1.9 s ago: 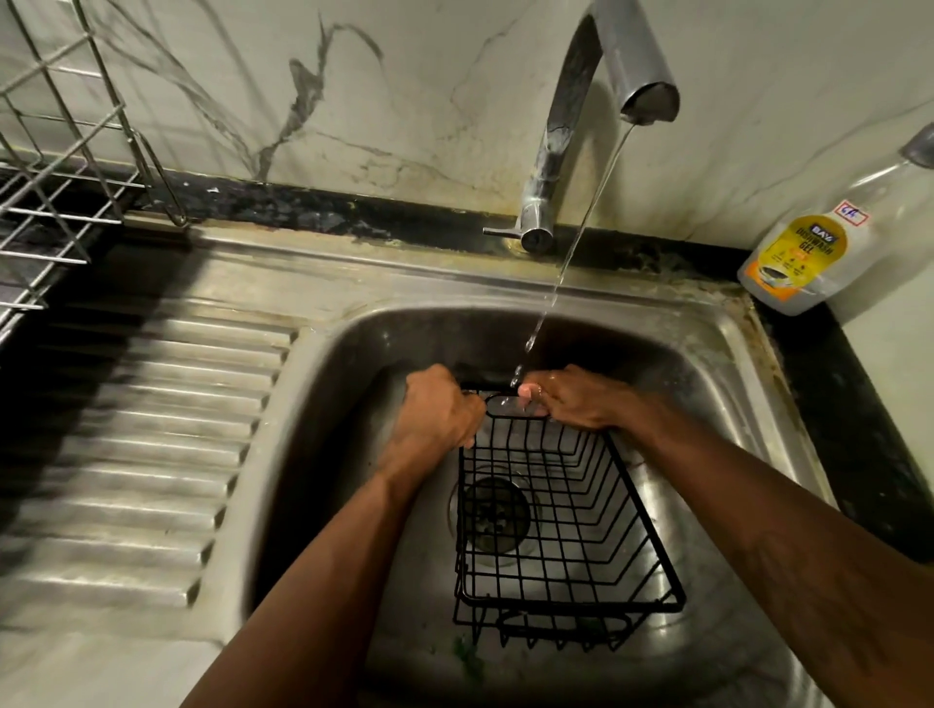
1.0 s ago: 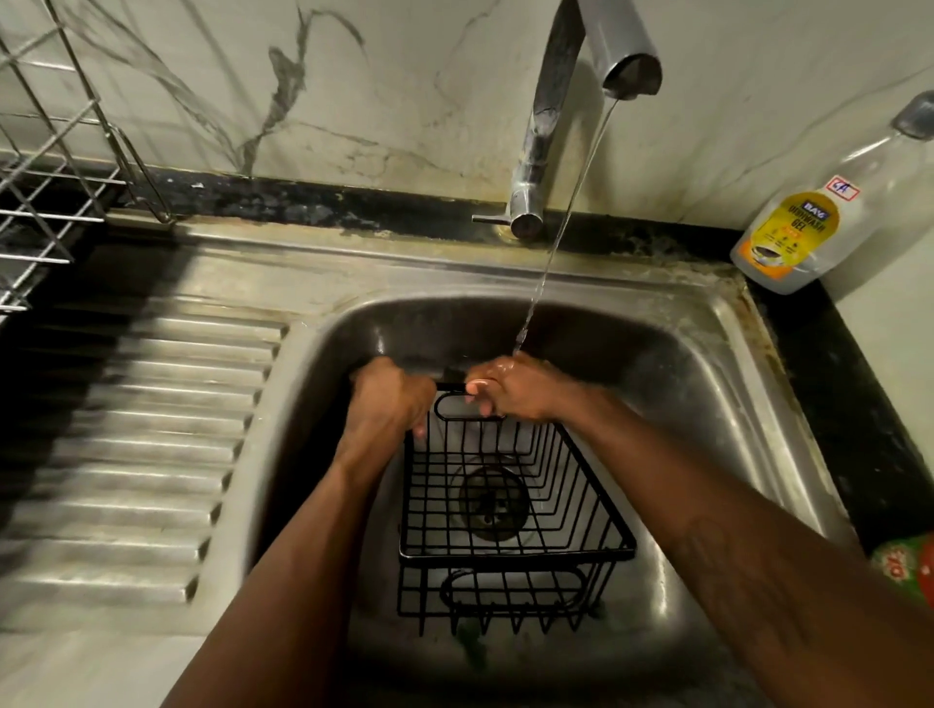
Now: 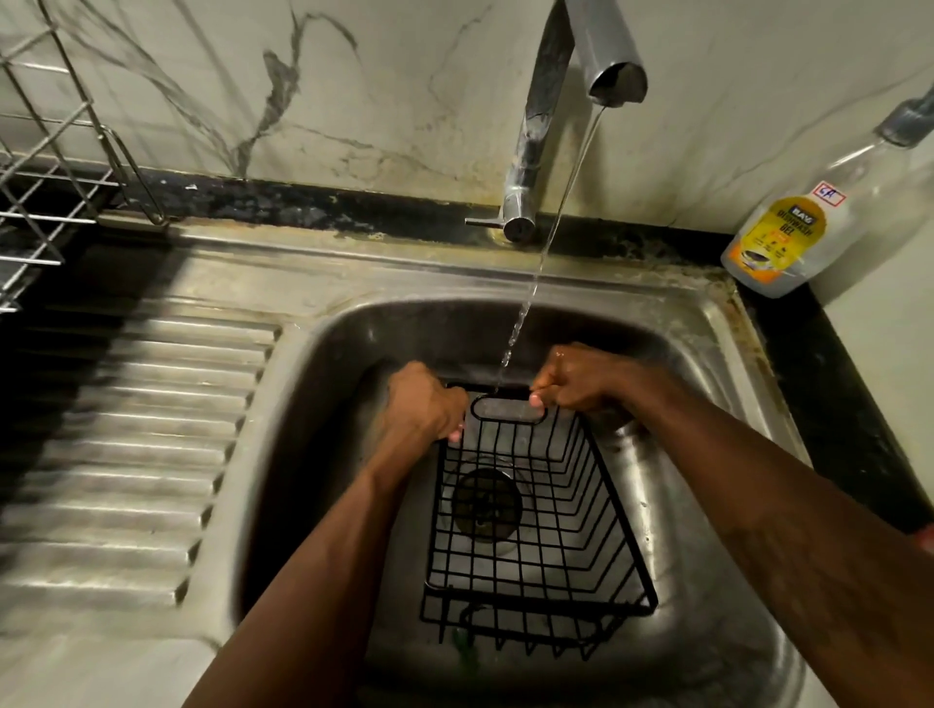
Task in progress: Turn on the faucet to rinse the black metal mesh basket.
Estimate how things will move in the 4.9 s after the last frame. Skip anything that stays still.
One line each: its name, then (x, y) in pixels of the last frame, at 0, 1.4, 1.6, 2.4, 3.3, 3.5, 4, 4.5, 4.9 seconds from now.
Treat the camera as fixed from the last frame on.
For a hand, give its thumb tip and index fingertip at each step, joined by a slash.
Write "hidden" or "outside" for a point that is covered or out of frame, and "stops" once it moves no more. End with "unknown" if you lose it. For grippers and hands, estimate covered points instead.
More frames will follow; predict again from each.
black metal wire basket: (531, 518) (524, 515) (508, 514) (500, 515) (526, 515) (522, 515) (531, 508) stops
left hand: (444, 400)/(455, 415) (449, 391)/(459, 402) (457, 385)/(460, 402) (470, 404)/(448, 409) (473, 416)/(468, 415) (479, 413)/(465, 408) (472, 409)/(451, 414) (457, 405)/(444, 400) (447, 414)/(446, 411)
right hand: (534, 401)/(554, 415) (466, 405)/(490, 391) (473, 397)/(492, 394) (466, 403)/(486, 377) (479, 403)/(489, 389) (484, 415)/(498, 390) (485, 412)/(532, 390) (480, 389)/(527, 391) (493, 420)/(492, 367)

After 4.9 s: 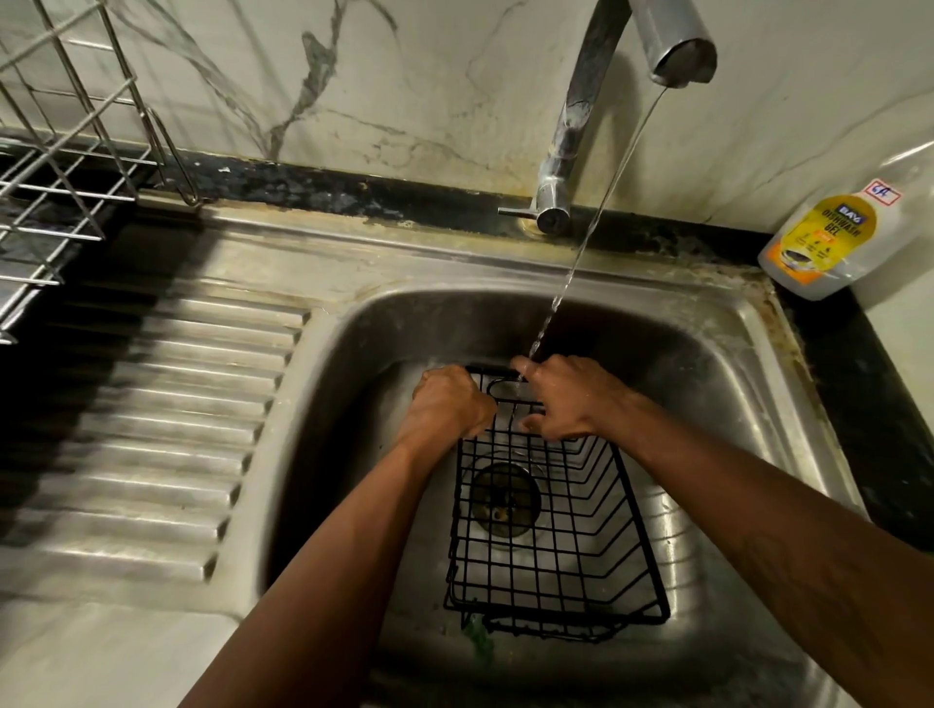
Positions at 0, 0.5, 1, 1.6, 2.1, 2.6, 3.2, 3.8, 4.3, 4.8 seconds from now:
black metal wire basket: (549, 505) (549, 505) (552, 490) (548, 505) (541, 505) (543, 519) (561, 506) (568, 505) (565, 500) (565, 495)
left hand: (468, 407)/(467, 403) (462, 411)/(464, 410) (463, 405)/(458, 404) (473, 396)/(456, 399) (472, 400)/(448, 398) (502, 391)/(488, 389) (488, 384)/(483, 377) (491, 387)/(475, 393) stops
right hand: (514, 415)/(515, 361) (509, 390)/(514, 375) (527, 375)/(525, 364) (480, 384)/(499, 365) (499, 406)/(515, 379) (504, 414)/(515, 393) (497, 426)/(504, 386) (513, 416)/(517, 382) (503, 396)/(512, 371) (509, 368)/(514, 383)

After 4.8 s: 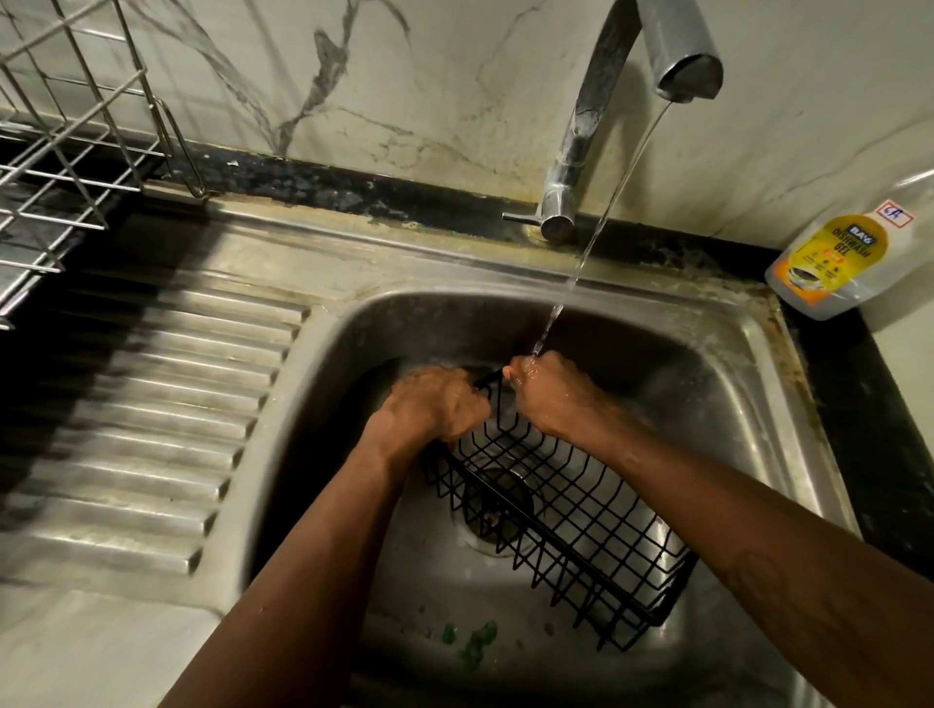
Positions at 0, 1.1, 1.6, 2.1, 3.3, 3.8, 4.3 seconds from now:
black metal wire basket: (558, 505) (566, 475) (507, 465) (507, 462) (528, 471) (570, 480) (572, 481)
left hand: (486, 396)/(473, 393) (470, 402)/(464, 405) (416, 393)/(405, 398) (402, 409)/(394, 412) (436, 403)/(432, 413) (475, 398)/(477, 417) (477, 402)/(475, 421)
right hand: (508, 374)/(512, 389) (466, 397)/(455, 380) (475, 392)/(471, 398) (538, 391)/(541, 410) (486, 402)/(467, 388) (481, 421)/(495, 375) (476, 419)/(504, 389)

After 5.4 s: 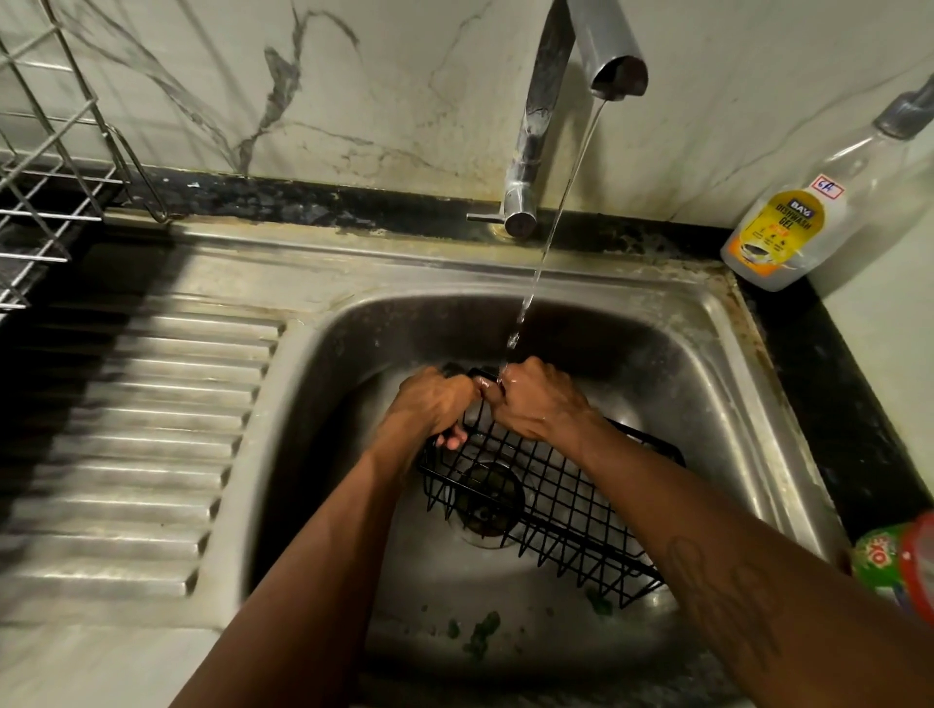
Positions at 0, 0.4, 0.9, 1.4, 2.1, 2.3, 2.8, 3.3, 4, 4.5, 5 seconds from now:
black metal wire basket: (552, 485) (541, 463) (527, 467) (523, 479) (510, 457) (513, 458) (507, 448) (497, 450) (485, 462) stops
left hand: (470, 389)/(464, 409) (447, 388)/(443, 412) (453, 379)/(450, 397) (465, 390)/(455, 413) (451, 380)/(444, 392) (452, 382)/(442, 394) (440, 374)/(430, 392) (425, 372)/(418, 383) (428, 401)/(420, 414) (449, 399)/(439, 412) (450, 392)/(436, 401)
right hand: (479, 383)/(509, 392) (474, 417)/(507, 385) (462, 396)/(471, 385) (463, 442)/(470, 393) (480, 430)/(509, 376) (481, 413)/(514, 392) (492, 407)/(515, 381) (486, 427)/(509, 400) (487, 421)/(504, 376) (482, 410)/(501, 389) (489, 409)/(498, 383)

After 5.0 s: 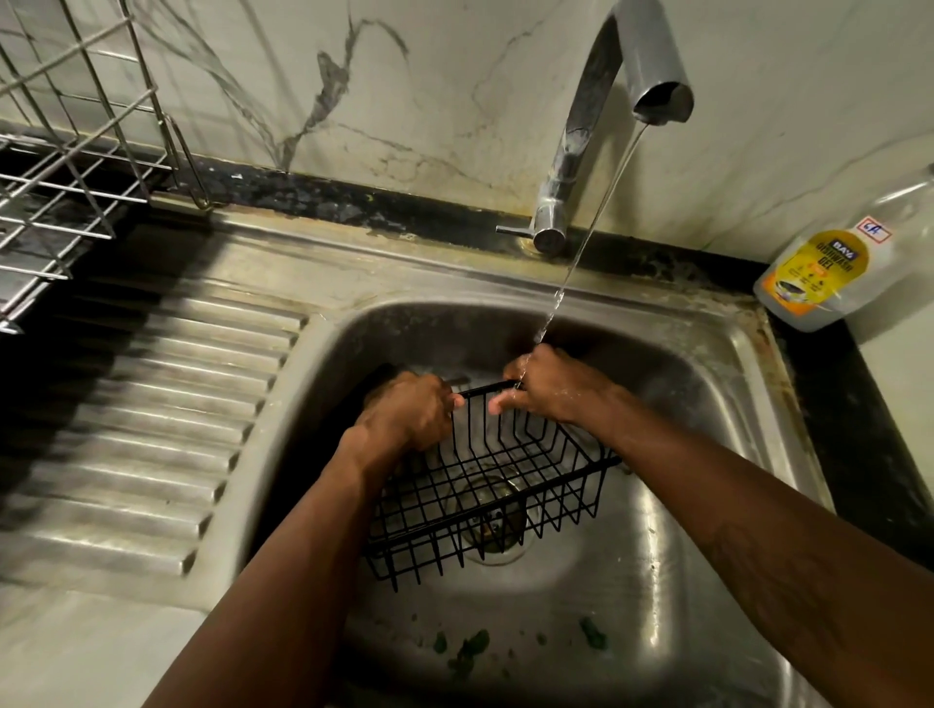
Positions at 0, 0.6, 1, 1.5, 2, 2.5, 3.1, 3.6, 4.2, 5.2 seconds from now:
black metal wire basket: (487, 476) (487, 477) (481, 478) (500, 455) (515, 440) (539, 434) (538, 438) (486, 438) (480, 439) (499, 443)
left hand: (462, 401)/(447, 409) (454, 402)/(441, 410) (456, 400)/(438, 412) (468, 385)/(457, 383) (441, 358)/(430, 406) (445, 344)/(443, 391) (442, 350)/(444, 397) (392, 368)/(390, 402) (385, 369)/(385, 409) (398, 356)/(399, 399)
right hand: (499, 422)/(511, 397) (508, 392)/(506, 375) (510, 393)/(514, 394) (551, 383)/(553, 388) (551, 387)/(554, 391) (465, 446)/(445, 448) (498, 399)/(488, 396) (452, 449)/(449, 451) (504, 435)/(489, 444) (455, 440)/(441, 444)

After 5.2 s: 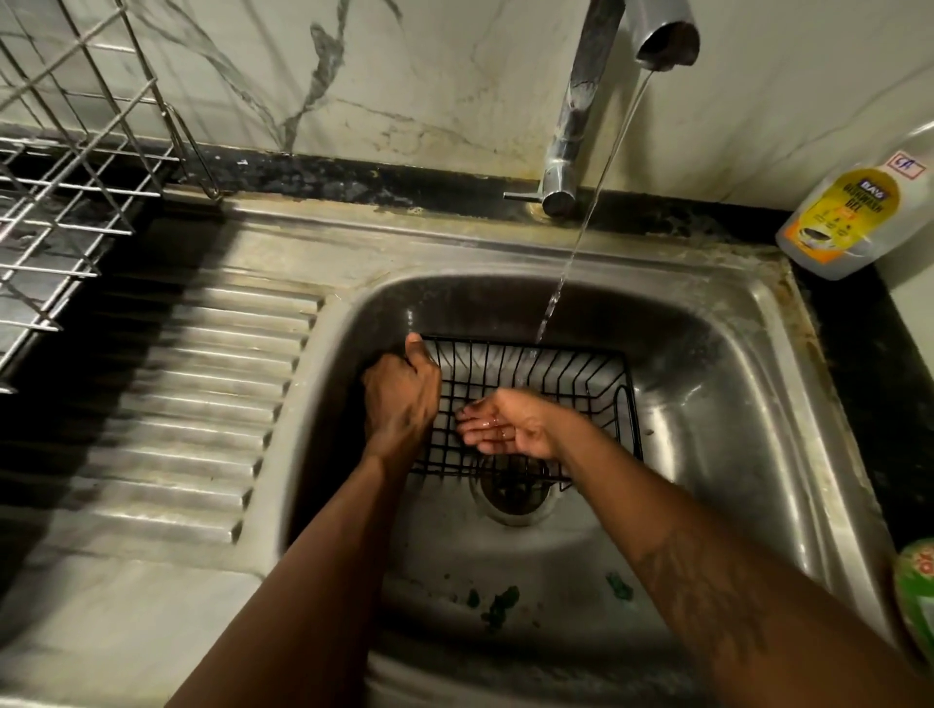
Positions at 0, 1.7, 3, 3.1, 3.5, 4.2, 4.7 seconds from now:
black metal wire basket: (518, 412) (543, 411) (562, 388) (559, 382) (558, 380) (513, 379) (511, 383)
left hand: (414, 331)/(418, 374) (462, 338)/(453, 346) (469, 286)/(478, 328) (467, 288)/(477, 325) (470, 291)/(473, 324) (434, 287)/(415, 348) (431, 286)/(419, 351)
right hand: (475, 411)/(461, 416) (507, 361)/(513, 407) (517, 322)/(515, 338) (478, 314)/(484, 333) (541, 325)/(538, 336) (527, 310)/(547, 342) (565, 317)/(567, 343)

